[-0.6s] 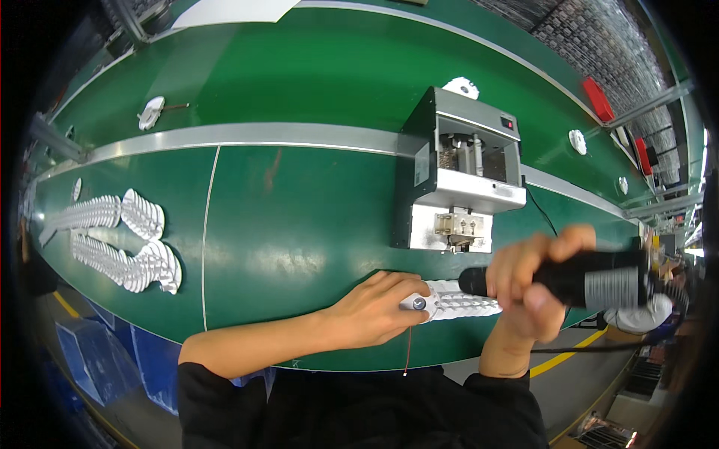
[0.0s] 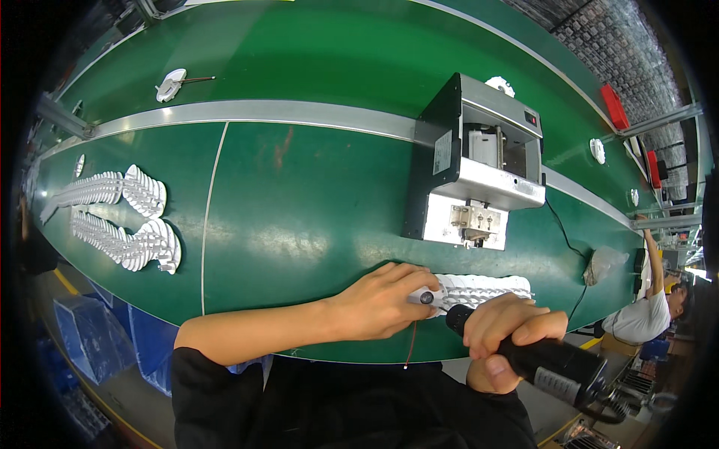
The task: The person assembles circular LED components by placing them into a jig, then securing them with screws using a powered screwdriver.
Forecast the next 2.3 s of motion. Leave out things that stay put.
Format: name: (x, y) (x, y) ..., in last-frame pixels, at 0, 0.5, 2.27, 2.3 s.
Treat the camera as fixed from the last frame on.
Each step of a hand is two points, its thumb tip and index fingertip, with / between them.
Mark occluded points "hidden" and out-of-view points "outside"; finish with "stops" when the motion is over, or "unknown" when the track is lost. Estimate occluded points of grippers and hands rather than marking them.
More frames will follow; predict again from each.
black powered screwdriver: (534, 357) (558, 349) (592, 326) (591, 325)
white round LED component with wire: (425, 299) (422, 301) (434, 57) (434, 57)
white round LED component with wire: (171, 85) (171, 85) (364, 278) (374, 281)
left hand: (415, 318)/(432, 310) (409, 319)/(429, 310) (311, 283)/(353, 251) (329, 293)/(369, 265)
right hand: (480, 358)/(522, 331) (543, 365)/(583, 321) (546, 345)/(583, 313) (546, 346)/(582, 315)

